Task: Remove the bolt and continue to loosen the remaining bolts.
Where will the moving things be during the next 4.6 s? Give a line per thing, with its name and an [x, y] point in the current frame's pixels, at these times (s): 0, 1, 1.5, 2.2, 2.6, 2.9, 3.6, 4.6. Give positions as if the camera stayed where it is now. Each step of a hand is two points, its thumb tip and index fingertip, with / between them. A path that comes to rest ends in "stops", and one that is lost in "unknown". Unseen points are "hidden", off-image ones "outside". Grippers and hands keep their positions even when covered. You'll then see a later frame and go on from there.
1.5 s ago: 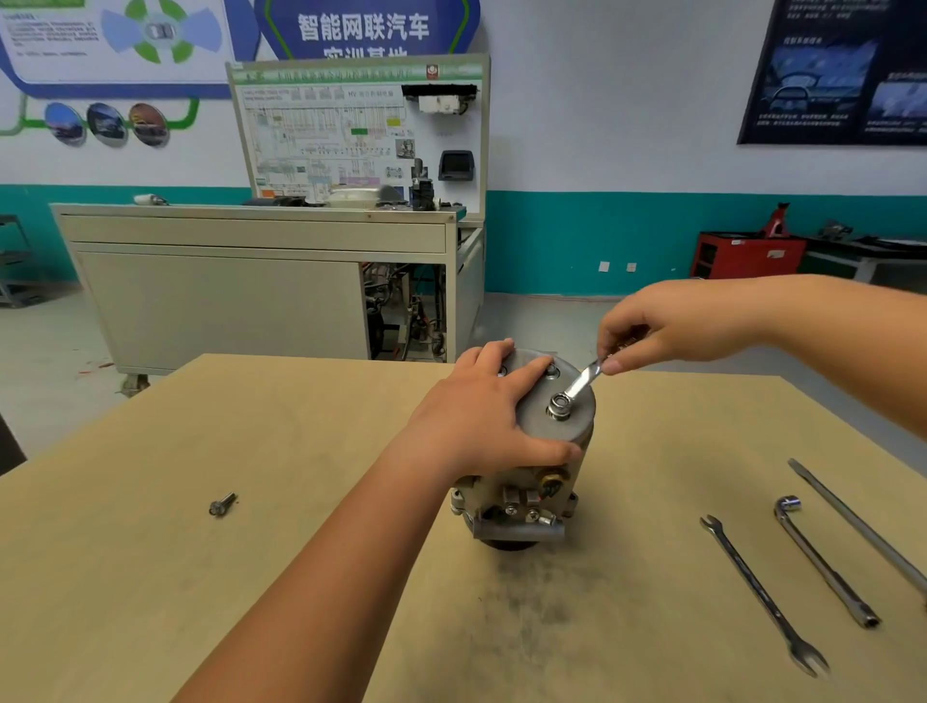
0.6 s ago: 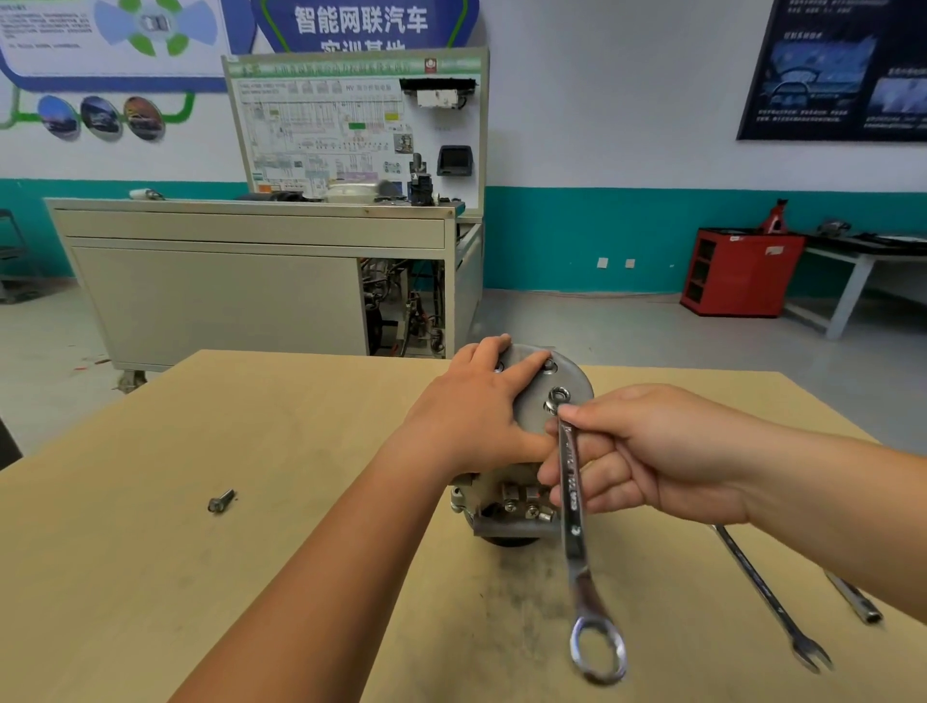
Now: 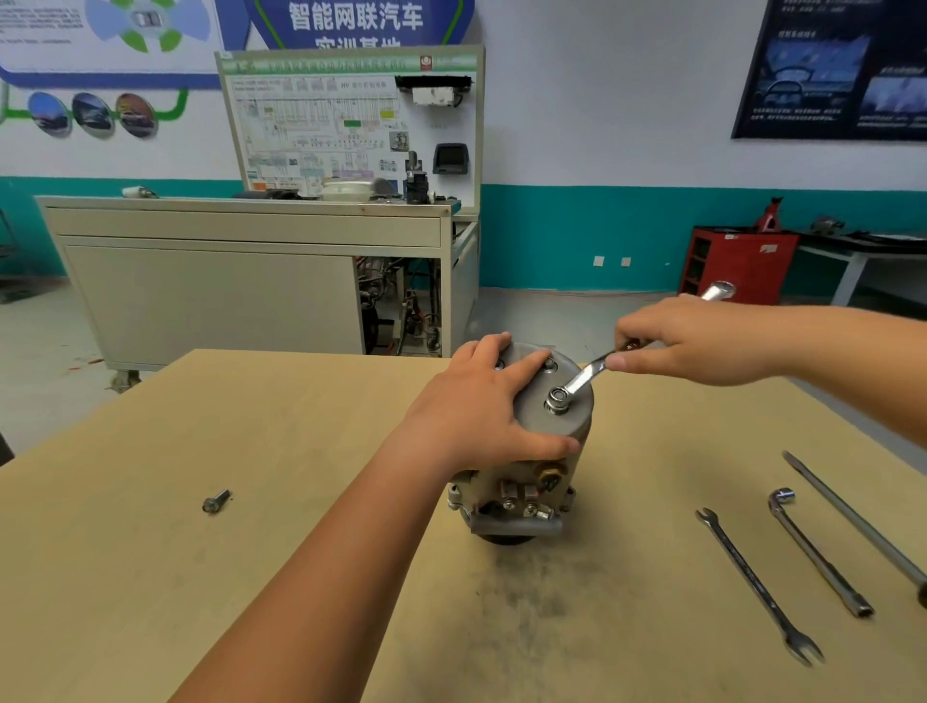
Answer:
double-ended ring wrench: [637, 344] [553, 497] [699, 466] [620, 404] [591, 501] [578, 506] [642, 512] [556, 484]
left hand: [571, 441]/[547, 340] [552, 431]/[542, 338] [571, 441]/[542, 340] [567, 439]/[542, 339] [571, 442]/[545, 341] [559, 432]/[548, 337] [574, 437]/[543, 340] [565, 436]/[544, 339]
right hand: [600, 364]/[623, 371] [543, 411]/[528, 438] [593, 422]/[622, 457] [608, 341]/[601, 358] [559, 414]/[552, 441] [544, 415]/[535, 446] [561, 416]/[549, 454] [563, 396]/[541, 428]

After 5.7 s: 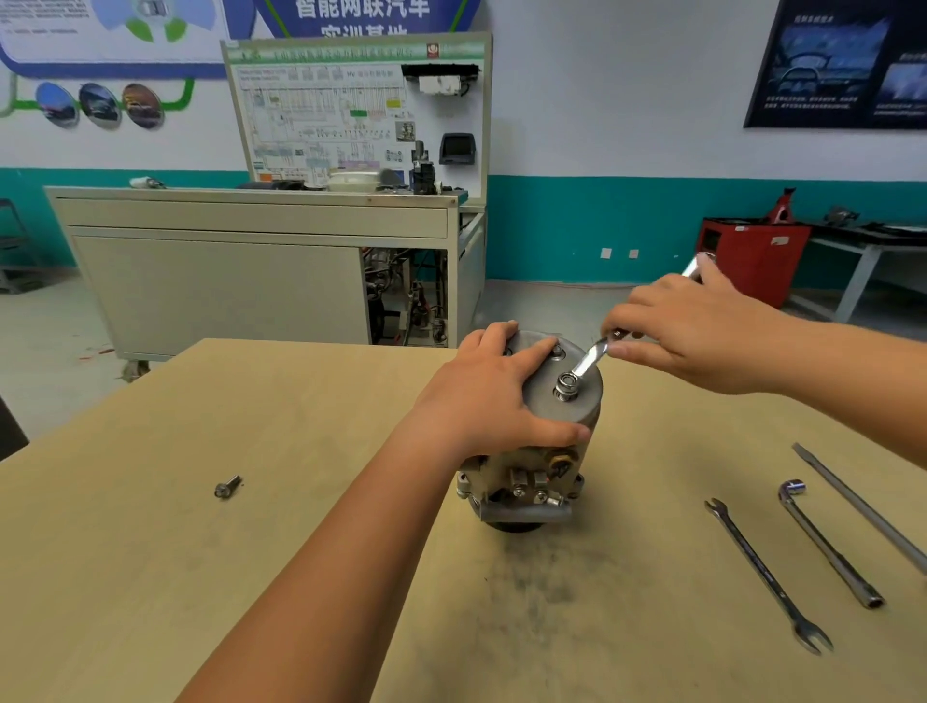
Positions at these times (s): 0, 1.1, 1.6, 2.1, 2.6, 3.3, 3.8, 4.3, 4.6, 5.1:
double-ended ring wrench: [626, 328] [575, 498] [721, 425] [631, 346] [667, 420] [513, 474] [704, 482] [627, 333] [685, 362] [566, 484]
left hand: [584, 427]/[555, 327] [570, 423]/[554, 326] [581, 427]/[553, 328] [586, 428]/[559, 329] [580, 428]/[554, 327] [546, 402]/[555, 326] [585, 428]/[558, 326] [580, 428]/[554, 328] [580, 428]/[555, 328] [561, 410]/[556, 326]
right hand: [605, 346]/[607, 344] [551, 400]/[548, 440] [629, 398]/[668, 436] [632, 337]/[631, 355] [685, 408]/[646, 396] [529, 411]/[505, 406] [614, 420]/[613, 468] [615, 347]/[609, 344] [630, 322]/[640, 354] [552, 389]/[534, 426]

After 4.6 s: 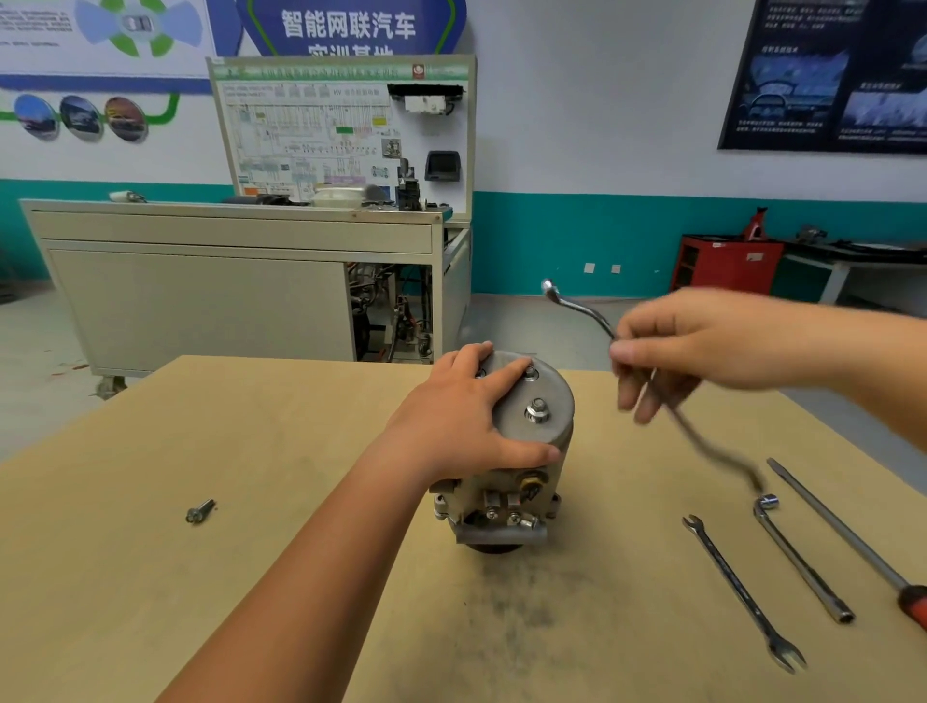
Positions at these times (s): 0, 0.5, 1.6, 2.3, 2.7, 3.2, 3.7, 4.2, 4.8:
double-ended ring wrench: [652, 386] [538, 509] [633, 374] [562, 520] [586, 521] [638, 353] [578, 479] [622, 519] [662, 374]
left hand: [555, 450]/[530, 349] [537, 431]/[531, 347] [571, 451]/[541, 349] [538, 437]/[532, 347] [549, 444]/[531, 348] [564, 448]/[533, 349] [554, 447]/[529, 350] stops
right hand: [599, 346]/[610, 378] [524, 413]/[506, 451] [632, 375]/[616, 384] [525, 419]/[510, 444] [540, 420]/[528, 445] [595, 372]/[608, 386] [563, 395]/[561, 422] [549, 431]/[563, 471] [606, 316]/[608, 340]

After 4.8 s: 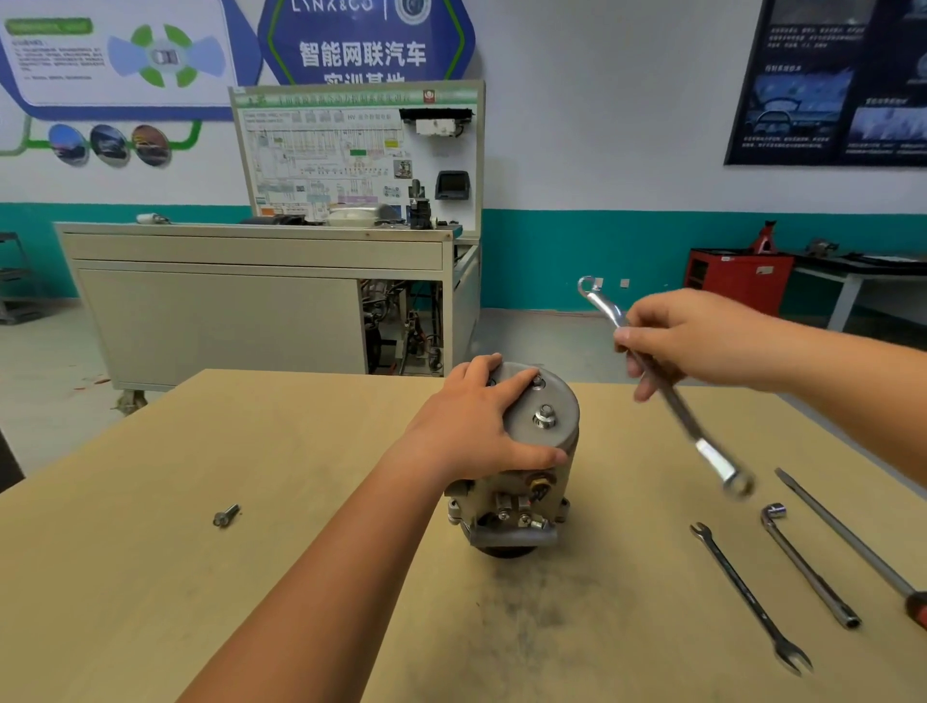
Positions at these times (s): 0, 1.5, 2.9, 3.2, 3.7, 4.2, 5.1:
double-ended ring wrench: [662, 383] [603, 383] [625, 367] [678, 366] [760, 581] [745, 531] hidden
silver hex bolt: [545, 416] [548, 413] [549, 414] [545, 414] [545, 414] [545, 414] [537, 364]
left hand: [561, 453]/[536, 361] [563, 453]/[537, 361] [562, 456]/[538, 362] [562, 456]/[536, 362] [844, 695]/[846, 653] [837, 681]/[849, 652] [525, 375]/[533, 335]
right hand: [609, 328]/[612, 350] [580, 382]/[617, 405] [581, 387]/[601, 402] [640, 345]/[627, 369] [741, 539]/[727, 535] [753, 540]/[732, 509] [530, 366]/[521, 341]

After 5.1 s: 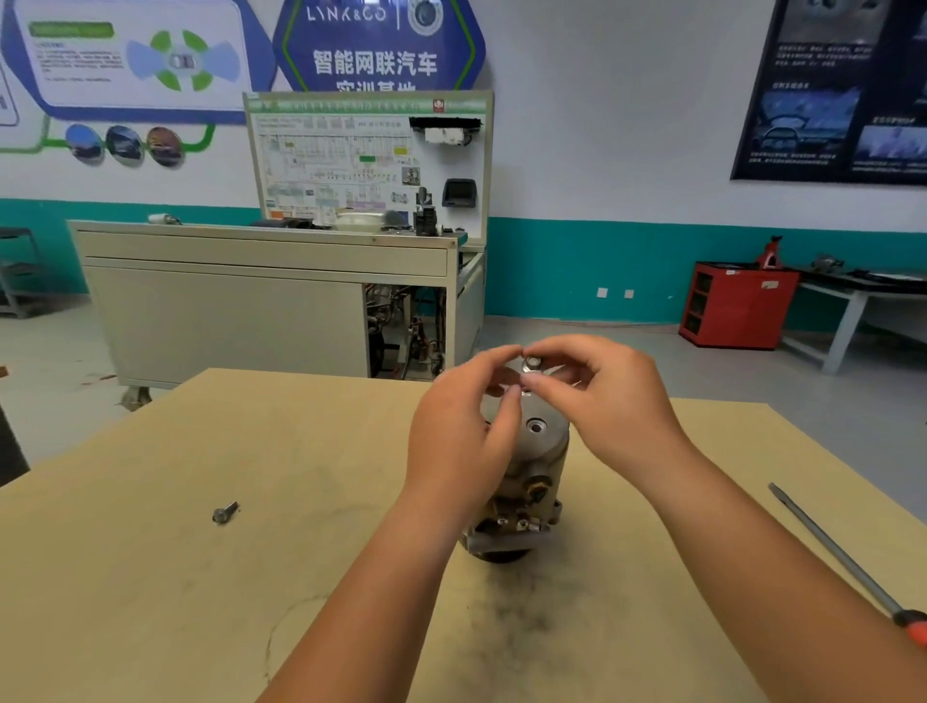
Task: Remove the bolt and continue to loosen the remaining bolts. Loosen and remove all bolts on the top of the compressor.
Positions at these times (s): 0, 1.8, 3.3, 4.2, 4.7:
double-ended ring wrench: hidden [790, 615] [640, 494] [688, 517] [703, 507]
silver hex bolt: [530, 373] [241, 515] stops
silver hex bolt: [537, 393] [537, 393] [537, 393] [554, 429] [553, 426]
left hand: [517, 383]/[527, 344] outside/[813, 661] [566, 447]/[522, 361] [583, 455]/[544, 372] [587, 446]/[532, 371]
right hand: [522, 375]/[514, 350] [803, 606]/[776, 580] [576, 405]/[572, 453] [575, 433]/[605, 481] [577, 433]/[590, 477]

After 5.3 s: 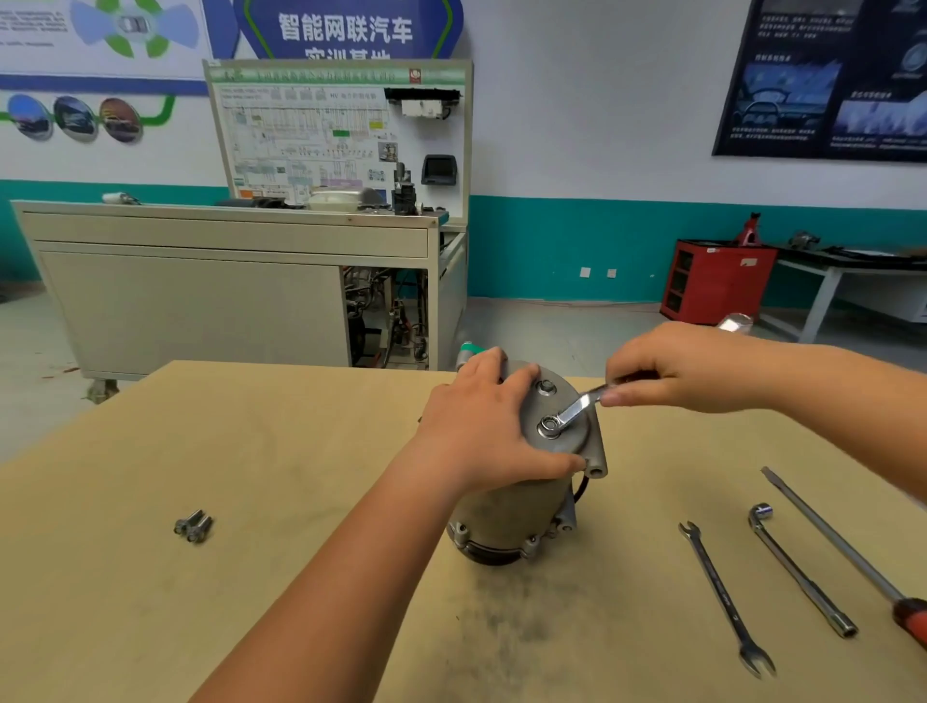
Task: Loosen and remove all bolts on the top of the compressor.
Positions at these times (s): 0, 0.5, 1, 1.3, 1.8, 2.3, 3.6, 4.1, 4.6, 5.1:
double-ended ring wrench: [634, 375] [590, 528] [633, 542] [671, 535] [612, 324] [550, 563] [668, 524] [696, 463] [623, 293] [590, 532]
left hand: [579, 456]/[539, 361] [566, 427]/[514, 357] [582, 443]/[516, 355] [591, 443]/[516, 354] [570, 440]/[513, 354] [543, 432]/[512, 350] [573, 450]/[519, 349] [565, 454]/[520, 350] [567, 454]/[524, 350] [573, 450]/[523, 353]
right hand: [602, 400]/[626, 407] [563, 428]/[546, 453] [564, 434]/[562, 473] [571, 440]/[586, 487] [609, 312]/[596, 355] [536, 462]/[520, 489] [564, 429]/[559, 463] [590, 434]/[631, 460] [619, 303]/[618, 323] [557, 435]/[547, 464]

